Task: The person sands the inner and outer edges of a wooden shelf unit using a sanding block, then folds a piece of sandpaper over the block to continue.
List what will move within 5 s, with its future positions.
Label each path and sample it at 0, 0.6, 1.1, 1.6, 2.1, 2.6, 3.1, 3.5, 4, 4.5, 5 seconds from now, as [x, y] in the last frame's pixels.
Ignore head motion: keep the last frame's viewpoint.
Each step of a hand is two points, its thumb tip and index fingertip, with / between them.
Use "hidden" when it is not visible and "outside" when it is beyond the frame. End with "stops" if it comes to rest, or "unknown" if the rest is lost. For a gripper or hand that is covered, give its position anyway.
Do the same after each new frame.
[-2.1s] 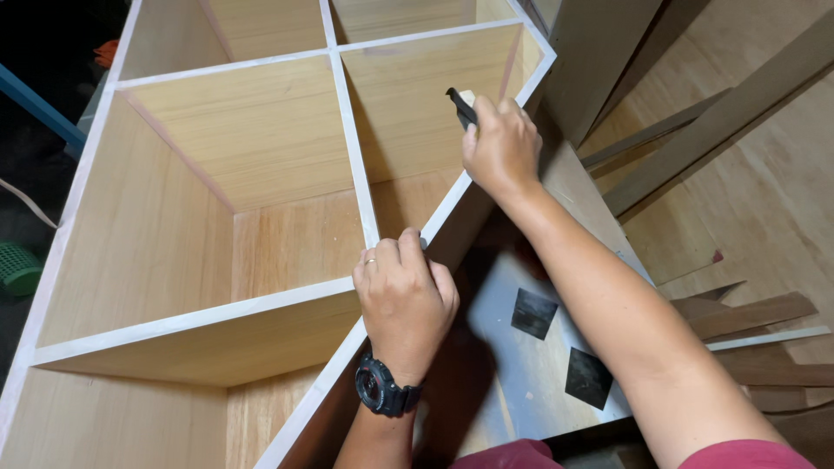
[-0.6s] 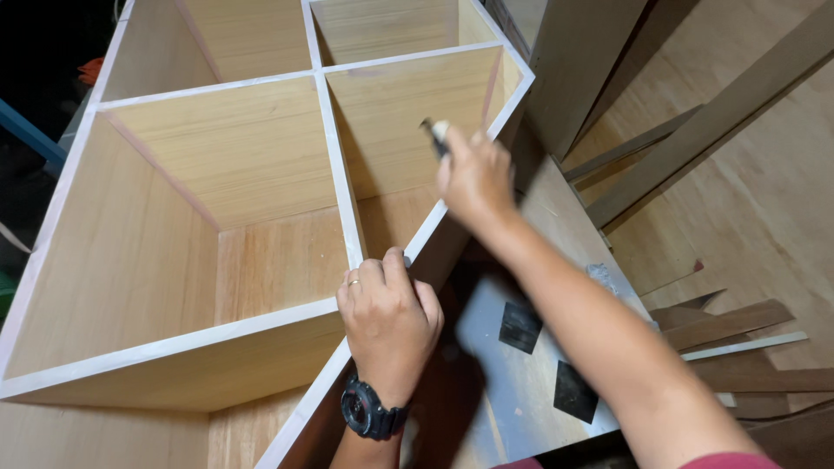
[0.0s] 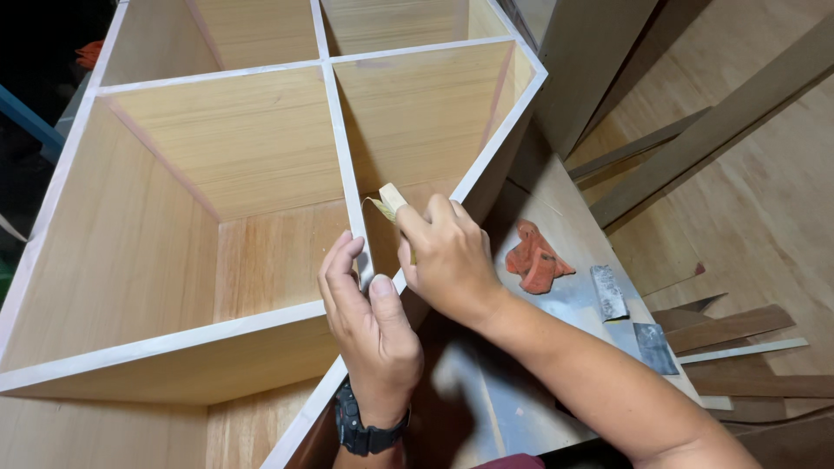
wooden sanding block wrapped in black sandpaper: [394, 205] [438, 152] [453, 125] [454, 123] [440, 133] [436, 138] [433, 143] [461, 120] [486, 103] [499, 87] [506, 73]
left hand: [374, 283]/[358, 242] [377, 286]/[347, 238] [388, 284]/[352, 236] [392, 282]/[355, 234] [399, 282]/[363, 233] [406, 280]/[366, 231] [409, 278]/[368, 230] [411, 279]/[371, 231] [411, 278]/[374, 231] [418, 278]/[379, 229] [424, 267]/[383, 224]
right hand: [413, 233]/[413, 228] [451, 175]/[439, 147] [467, 148]/[450, 115] [467, 145]/[464, 128] [455, 156]/[448, 132] [449, 162]/[442, 128] [447, 168]/[437, 137] [474, 142]/[471, 120] [495, 122]/[492, 90] [508, 104]/[509, 86] [514, 93]/[519, 77]

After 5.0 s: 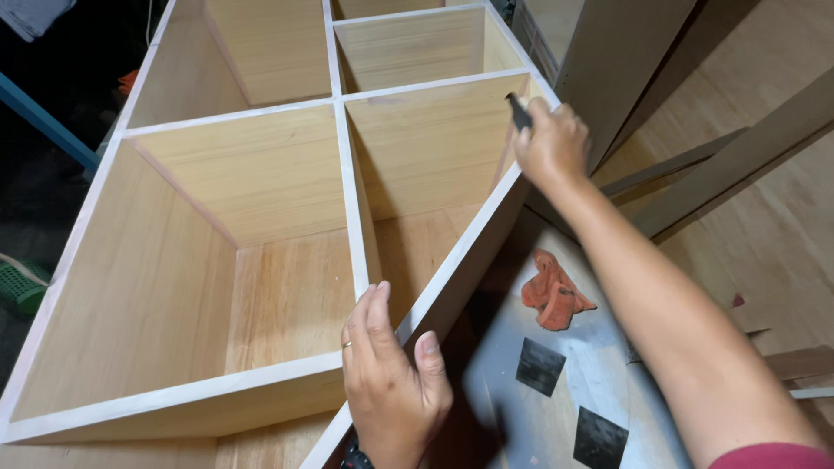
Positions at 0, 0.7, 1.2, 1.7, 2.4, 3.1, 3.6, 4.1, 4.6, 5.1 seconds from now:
wooden sanding block wrapped in black sandpaper: [520, 112] [490, 161] [494, 164] [512, 147] [548, 80] [552, 102] stops
left hand: [422, 337]/[382, 286] [435, 316]/[414, 304] [434, 311]/[413, 302] [433, 306]/[411, 301] [438, 301]/[411, 300] [443, 303]/[411, 301] [442, 310]/[409, 309] [444, 313]/[407, 313] [444, 312]/[407, 321] [448, 303]/[412, 323]
right hand: [528, 131]/[534, 116] [501, 183]/[505, 171] [505, 181]/[510, 170] [520, 162]/[529, 154] [557, 96]/[560, 82] [559, 120]/[568, 110] [558, 108]/[567, 100] stops

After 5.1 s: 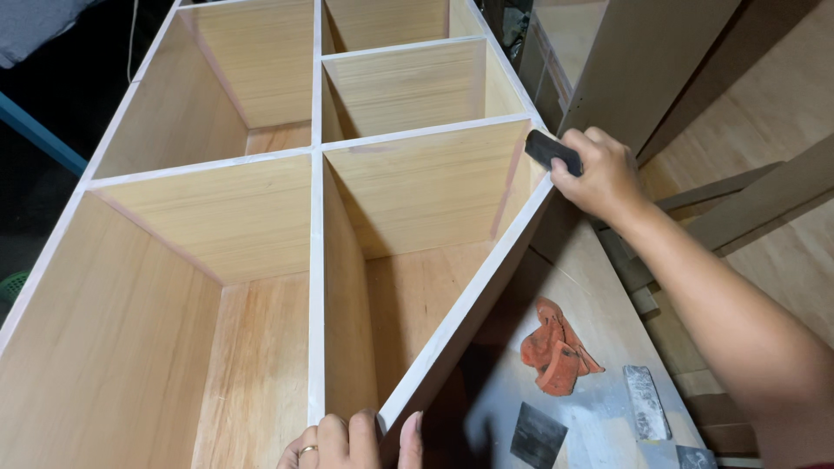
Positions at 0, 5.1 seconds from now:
wooden sanding block wrapped in black sandpaper: [553, 152] [539, 140]
right hand: [560, 164]/[569, 155] [550, 151]/[552, 140]

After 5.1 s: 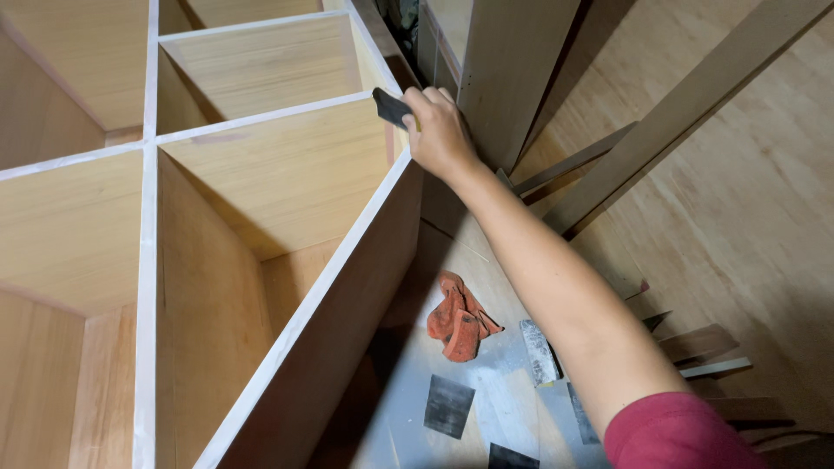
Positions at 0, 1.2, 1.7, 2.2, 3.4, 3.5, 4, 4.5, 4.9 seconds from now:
wooden sanding block wrapped in black sandpaper: [394, 109] [397, 124] [397, 114] [396, 115] [382, 129] [371, 149] [368, 160] [383, 133] [345, 194]
right hand: [408, 120]/[406, 108] [412, 133]/[409, 123] [411, 125]/[405, 116] [415, 125]/[408, 116] [402, 128]/[388, 118] [393, 145]/[378, 137] [387, 146]/[379, 141] [400, 134]/[392, 133] [366, 181]/[357, 178]

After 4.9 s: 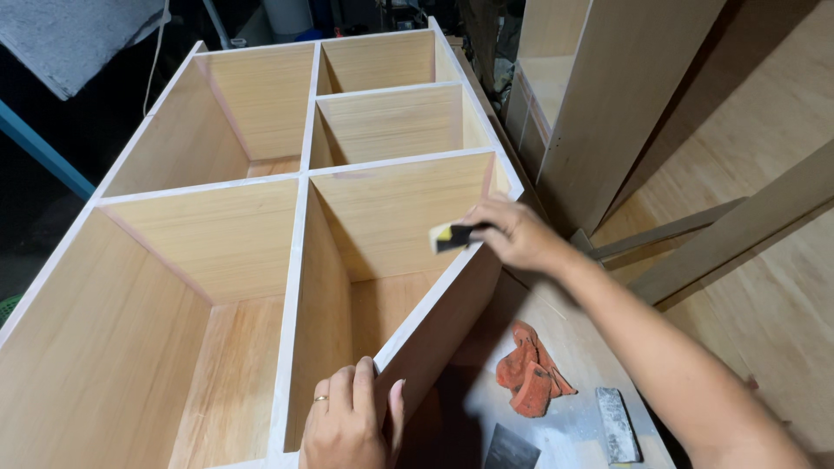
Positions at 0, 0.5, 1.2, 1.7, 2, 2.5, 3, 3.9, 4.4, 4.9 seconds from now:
wooden sanding block wrapped in black sandpaper: [456, 236] [454, 238] [426, 292] [392, 342] [389, 329] [341, 416] [396, 327] [506, 168] [512, 170] [516, 163]
small folded sandpaper scrap: hidden hidden hidden outside outside outside [314, 420] [392, 342] [399, 349] [401, 344]
left hand: [397, 376]/[369, 358] [396, 379]/[365, 353] [399, 381]/[357, 344] [320, 452]/[284, 433] outside outside [345, 449]/[328, 436] [412, 359]/[385, 335] [423, 374]/[393, 347] [425, 372]/[397, 344]
right hand: [475, 227]/[468, 224] [467, 238]/[459, 235] [441, 276]/[423, 268] [415, 322]/[387, 320] [416, 318]/[386, 313] [398, 373]/[336, 389] [419, 304]/[396, 298] [521, 180]/[515, 158] [522, 180]/[520, 157] [522, 178]/[526, 158]

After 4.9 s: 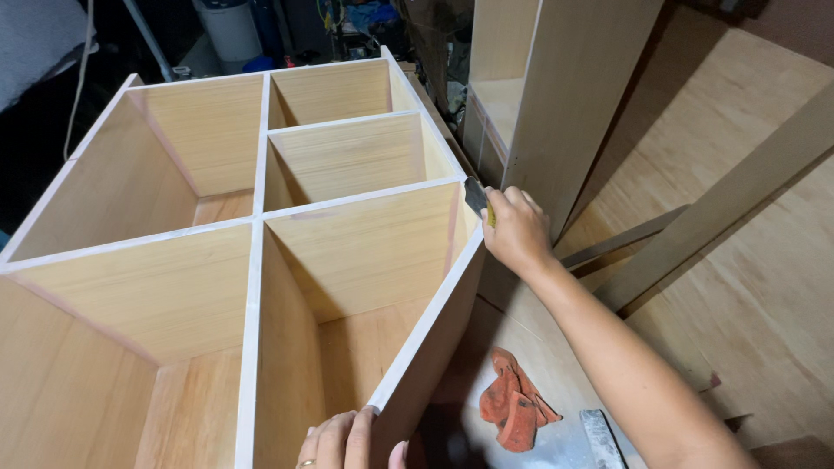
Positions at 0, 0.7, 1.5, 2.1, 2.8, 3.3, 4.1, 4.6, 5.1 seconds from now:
wooden sanding block wrapped in black sandpaper: [478, 198] [465, 180] [470, 192] [464, 184] [444, 381] [558, 395] [583, 456] [624, 417] [622, 377]
small folded sandpaper scrap: [374, 410] hidden hidden hidden hidden hidden hidden hidden [476, 228]
left hand: [404, 441]/[370, 410] [404, 440]/[371, 409] [406, 445]/[374, 409] [399, 450]/[367, 417] outside outside outside/[493, 461] [458, 247]/[461, 234] [483, 259]/[472, 230]
right hand: [486, 213]/[488, 193] [474, 194]/[480, 186] [479, 207]/[484, 194] [475, 201]/[481, 191] [452, 394]/[453, 383] [560, 383]/[547, 379] [576, 448]/[585, 457] [626, 416]/[622, 385] [622, 376]/[616, 354]

